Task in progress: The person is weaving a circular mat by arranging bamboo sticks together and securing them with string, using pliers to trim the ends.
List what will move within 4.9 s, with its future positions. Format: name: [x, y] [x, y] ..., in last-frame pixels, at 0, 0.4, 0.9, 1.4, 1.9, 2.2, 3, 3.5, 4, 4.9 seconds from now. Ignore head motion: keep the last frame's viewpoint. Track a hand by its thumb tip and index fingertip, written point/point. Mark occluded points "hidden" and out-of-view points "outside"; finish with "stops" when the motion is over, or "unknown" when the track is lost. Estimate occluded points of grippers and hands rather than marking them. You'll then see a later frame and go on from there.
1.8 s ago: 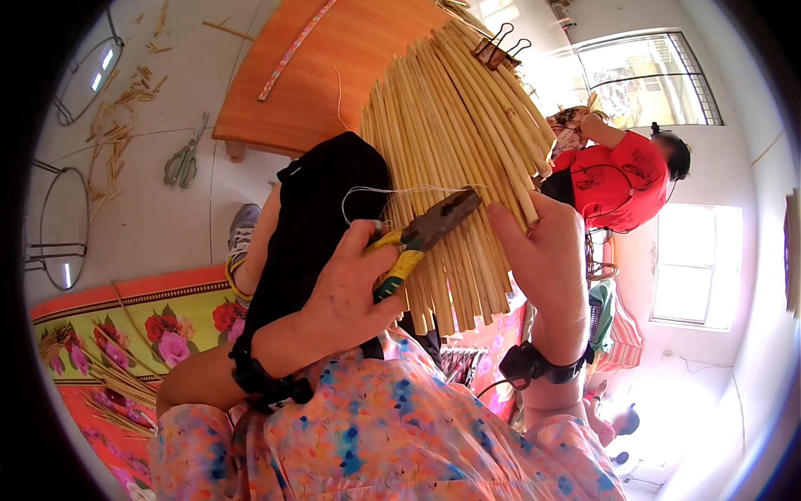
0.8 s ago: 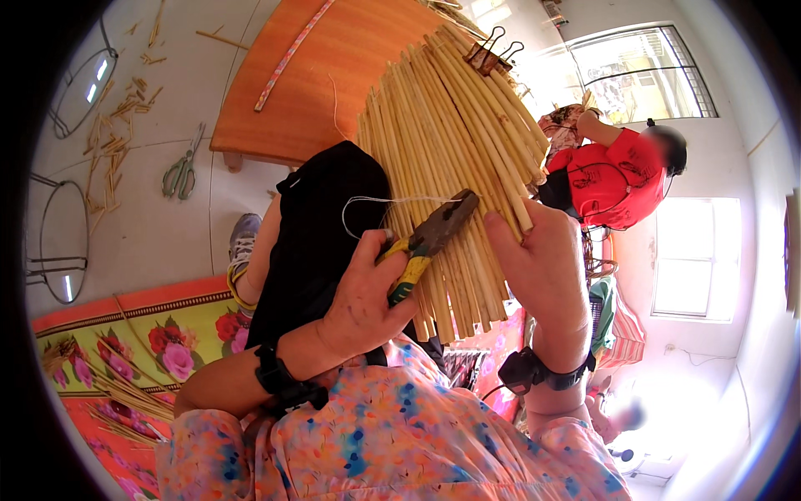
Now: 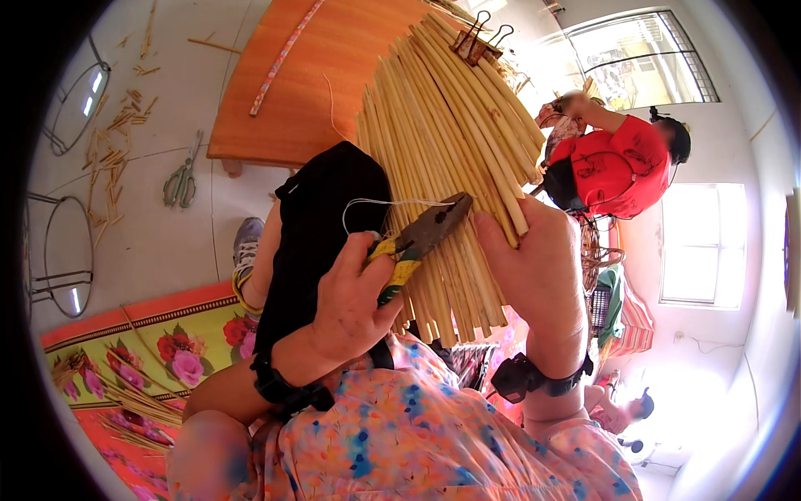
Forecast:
round bamboo stick mat: [444, 179] [443, 173] [443, 166] [443, 166] [443, 166] [443, 166] [443, 166] [443, 166] [445, 163] [448, 161]
yellow-handled pliers: [411, 243] [386, 249] [345, 245] [341, 264] [272, 127] [286, 122] [280, 119] [271, 131] stops
white string with needle: [390, 203] [386, 205] [368, 200] [445, 199] [437, 269] [419, 373] [386, 399] [354, 261] [444, 196] [461, 201]
left hand: [391, 288]/[388, 267] [355, 296]/[360, 268] [324, 298]/[330, 271] [309, 315]/[313, 300] [268, 157]/[260, 129] [279, 146]/[276, 114] [279, 123]/[273, 99] [428, 382]/[448, 339] [430, 202]/[420, 186] [438, 202]/[432, 198]
right hand: [479, 217]/[495, 223] [483, 215]/[497, 218] [513, 212]/[546, 167] [499, 207]/[513, 200] [571, 247]/[582, 250] [532, 328]/[547, 321] [508, 350]/[506, 359] [501, 321]/[499, 334] [514, 272]/[553, 202] [491, 239]/[494, 234]

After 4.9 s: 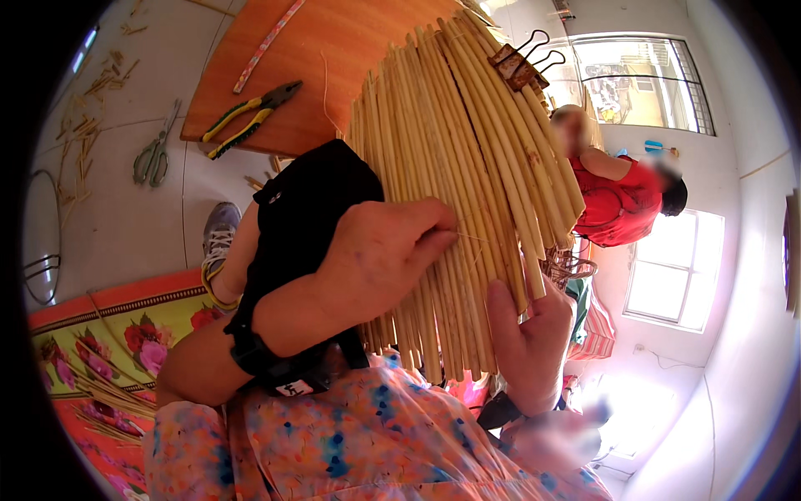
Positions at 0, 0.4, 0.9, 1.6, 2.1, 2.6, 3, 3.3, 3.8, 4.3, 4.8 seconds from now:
round bamboo stick mat: [461, 190] [460, 192] [459, 192] [460, 192] [465, 187] [425, 201] [377, 161] [373, 156] [358, 152] [356, 151] [353, 149]
white string with needle: [468, 237] [459, 238] [461, 238] [463, 238] [477, 243] [392, 302] hidden hidden hidden hidden hidden
left hand: [442, 234]/[437, 229] [416, 252]/[418, 240] [404, 249]/[423, 233] [401, 249]/[419, 233] [416, 252]/[431, 232] [384, 218]/[418, 216] [340, 211]/[383, 206] [313, 219]/[351, 167] [256, 254]/[323, 183] [251, 290]/[305, 207] [297, 271]/[341, 201]
right hand: [494, 284]/[496, 276] [490, 287]/[491, 274] [488, 288]/[489, 275] [489, 289]/[491, 272] [476, 292]/[488, 275] [470, 331]/[483, 258] [446, 297]/[460, 244] [440, 303]/[456, 248] [427, 311]/[454, 244] [422, 315]/[456, 247] [417, 309]/[454, 248]

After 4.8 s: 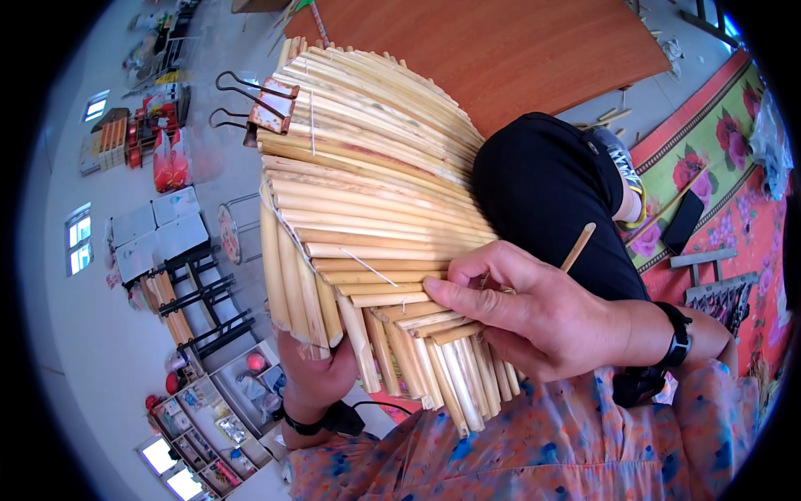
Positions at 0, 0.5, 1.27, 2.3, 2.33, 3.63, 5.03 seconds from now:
round bamboo stick mat: [378, 213] [374, 216] [370, 220] [384, 225] [383, 224] [446, 201] [450, 197]
left hand: [355, 328]/[346, 289] [364, 338]/[354, 307] [363, 334]/[342, 296] [403, 308]/[403, 279] [405, 309]/[407, 280] [427, 299]/[420, 291] [435, 302]/[428, 295]
right hand: [491, 329]/[430, 287] [489, 327]/[424, 290] [484, 338]/[420, 293] [436, 394]/[451, 280] [439, 386]/[455, 278] [526, 351]/[503, 285] [523, 357]/[511, 295]

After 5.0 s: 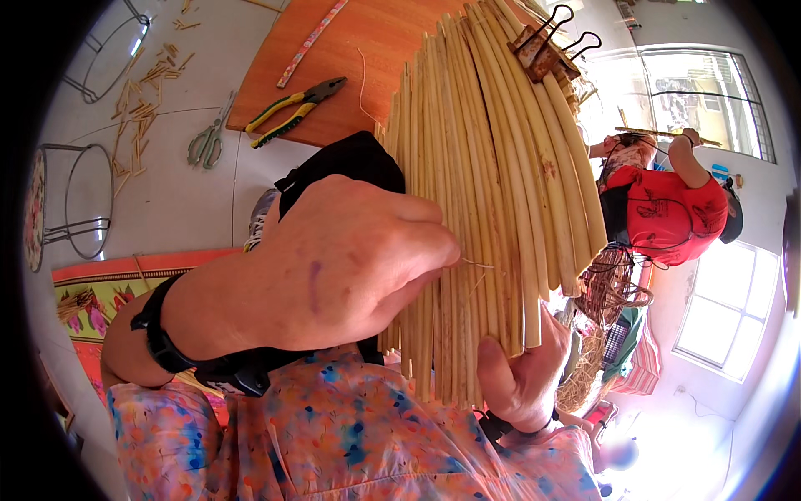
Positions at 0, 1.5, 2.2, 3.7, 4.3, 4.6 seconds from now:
round bamboo stick mat: [486, 200] [454, 167] [434, 162] [434, 163] [427, 162] [425, 160]
left hand: [420, 271]/[441, 262] [325, 255]/[351, 217] [252, 291]/[267, 208] [276, 287]/[305, 213] [280, 295]/[301, 222] [288, 297]/[299, 221]
right hand: [482, 341]/[491, 291] [436, 374]/[459, 255] [415, 354]/[462, 261] [419, 349]/[453, 258] [416, 346]/[449, 260] [416, 346]/[445, 262]

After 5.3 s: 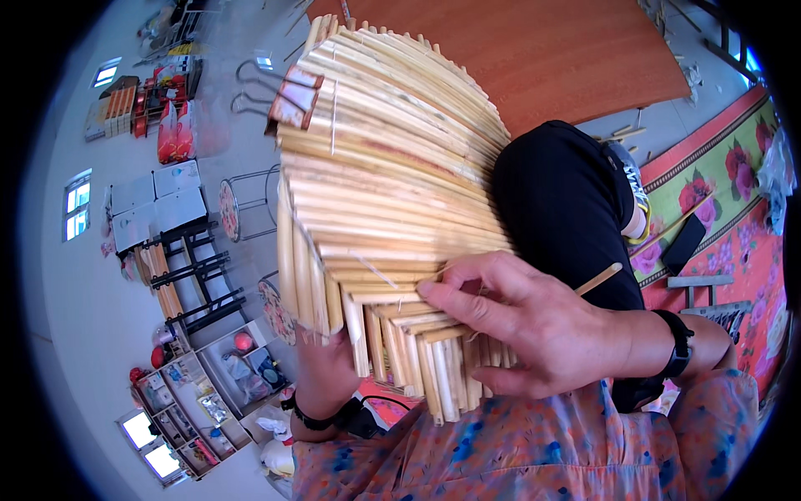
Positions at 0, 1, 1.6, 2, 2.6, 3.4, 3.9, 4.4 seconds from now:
round bamboo stick mat: [394, 207] [427, 225] [382, 115] [469, 107] [511, 104] stops
yellow-handled pliers: hidden hidden hidden [398, 182] [398, 182] [385, 201] [497, 198] [530, 192]
left hand: [376, 322]/[358, 278] [352, 182]/[290, 83] [322, 230]/[271, 206] [452, 175]/[392, 173] [456, 201]/[428, 197] [386, 208]/[393, 206] [493, 248]/[484, 236] [520, 239]/[510, 224]
right hand: [487, 362]/[431, 283] [552, 400]/[541, 389] [540, 343]/[525, 310] [545, 192]/[542, 184] [575, 150]/[572, 147] [563, 159]/[568, 156] [552, 165]/[562, 162] [551, 165]/[558, 163]

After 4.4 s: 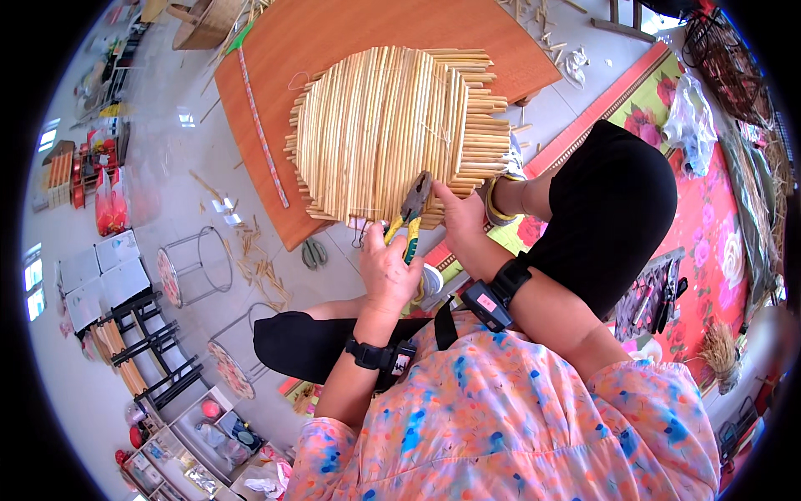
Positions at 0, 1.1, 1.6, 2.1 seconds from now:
yellow-handled pliers: [411, 213] [387, 205] [282, 226] [285, 218]
left hand: [415, 257]/[403, 246] [387, 258]/[387, 234] [303, 234]/[296, 243] [306, 223]/[292, 230]
right hand: [432, 183]/[442, 179] [433, 188]/[451, 188] [446, 182]/[460, 179] [444, 188]/[459, 187]

